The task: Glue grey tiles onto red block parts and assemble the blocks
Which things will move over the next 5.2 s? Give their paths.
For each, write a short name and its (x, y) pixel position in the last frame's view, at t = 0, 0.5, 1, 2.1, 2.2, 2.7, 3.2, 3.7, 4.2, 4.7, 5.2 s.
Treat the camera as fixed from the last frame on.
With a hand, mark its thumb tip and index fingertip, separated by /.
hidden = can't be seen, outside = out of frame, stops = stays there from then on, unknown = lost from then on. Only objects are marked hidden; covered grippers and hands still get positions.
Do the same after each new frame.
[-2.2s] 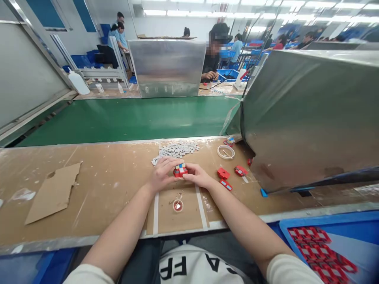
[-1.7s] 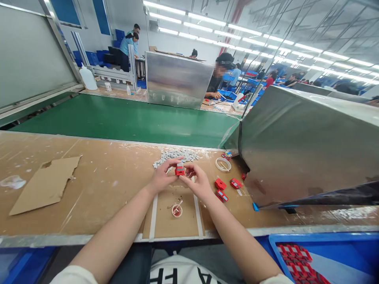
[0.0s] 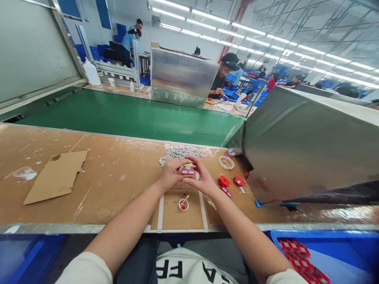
red block assembly with yellow and blue top: (188, 169) (190, 173) (190, 177) (205, 170) (208, 171) (210, 166) (208, 142) (202, 129) stops
red block part with blue windows: (224, 181) (224, 181) (224, 181) (224, 181) (224, 181) (224, 181) (224, 181) (224, 181) (224, 177) (188, 168) (186, 170)

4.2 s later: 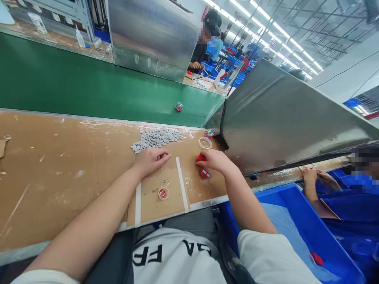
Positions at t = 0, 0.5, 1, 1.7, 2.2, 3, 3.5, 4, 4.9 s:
red block part with blue windows: (201, 159) (165, 155) (163, 157) (165, 160) (167, 160) (167, 162) (167, 160) (161, 153) (158, 151)
thin wooden glue stick: (163, 191) (163, 191) (165, 191) (168, 190) (168, 191) (177, 164) (178, 165) (165, 192) (165, 192)
left hand: (170, 157)/(168, 158) (175, 163)/(171, 151) (173, 162)/(164, 155) (173, 166)/(169, 160) (172, 168)/(171, 159) (172, 169)/(169, 162) (173, 168)/(169, 161) (170, 159)/(165, 153) (164, 155)/(160, 149)
right hand: (198, 164)/(202, 162) (176, 168)/(177, 164) (163, 188)/(175, 189) (169, 185)/(182, 187) (169, 189)/(182, 189) (185, 158)/(191, 170) (186, 160)/(191, 170) (169, 174)/(175, 176) (166, 147)/(166, 148)

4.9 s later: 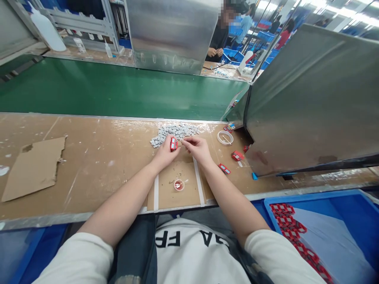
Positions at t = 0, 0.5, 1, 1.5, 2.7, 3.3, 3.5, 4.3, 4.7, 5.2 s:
red block part with blue windows: (174, 144) (175, 147) (175, 149) (175, 149) (178, 145) (177, 148) (178, 147) (177, 145) (181, 148) (179, 149)
thin wooden glue stick: (179, 183) (179, 183) (179, 183) (179, 183) (179, 183) (179, 183) (179, 183) (179, 183) (181, 184) (187, 173)
small grey tile: (181, 142) (181, 145) (181, 150) (181, 151) hidden hidden hidden hidden hidden hidden
left hand: (179, 149)/(175, 143) (178, 149)/(176, 144) (177, 153)/(178, 146) (176, 155)/(178, 147) (179, 149)/(183, 139) (178, 152)/(182, 145) (178, 151)/(182, 145) (179, 153)/(180, 143) (189, 156)/(186, 145) (186, 159)/(185, 146)
right hand: (181, 141)/(181, 142) (182, 144)/(182, 147) (183, 149)/(183, 153) (183, 150)/(183, 154) (180, 150)/(179, 153) (180, 152)/(181, 156) (180, 151)/(181, 156) (184, 155)/(186, 161) (182, 185)/(190, 188) (178, 184)/(187, 187)

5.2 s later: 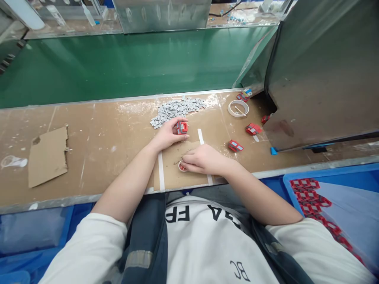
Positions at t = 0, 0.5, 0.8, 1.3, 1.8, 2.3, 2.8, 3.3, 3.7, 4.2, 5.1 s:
red block part with blue windows: (181, 128) (184, 134) (185, 134) (185, 133) (185, 133) (185, 132) (185, 135) stops
thin wooden glue stick: (192, 153) (197, 140) (198, 130) (196, 134) (197, 137) (186, 161) (198, 141) (197, 131) (198, 131) (196, 136) (196, 132)
left hand: (190, 138)/(188, 123) (192, 144)/(191, 131) (193, 144)/(192, 131) (193, 144)/(192, 131) (193, 143)/(191, 131) (192, 143)/(189, 131) (190, 144)/(190, 132) stops
right hand: (182, 165)/(192, 167) (204, 131)/(210, 143) (204, 124)/(209, 136) (199, 129)/(206, 138) (200, 131)/(209, 141) (185, 159)/(198, 162) (202, 135)/(209, 146) (202, 126)/(208, 138) (201, 126)/(208, 138) (199, 129)/(209, 140) (202, 127)/(207, 139)

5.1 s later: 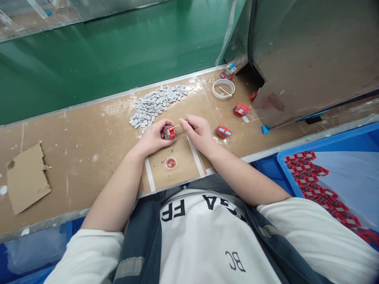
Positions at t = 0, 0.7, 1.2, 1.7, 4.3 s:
red block part with blue windows: (169, 133) (169, 132) (168, 131) (164, 126) hidden
thin wooden glue stick: (175, 127) (176, 129) (177, 131) (171, 161) hidden
left hand: (177, 141)/(173, 129) (176, 141)/(174, 129) (176, 140)/(173, 128) (174, 135)/(170, 122) unknown
right hand: (179, 120)/(190, 131) (177, 122)/(191, 133) (180, 122)/(193, 132) (169, 163)/(183, 163) unknown

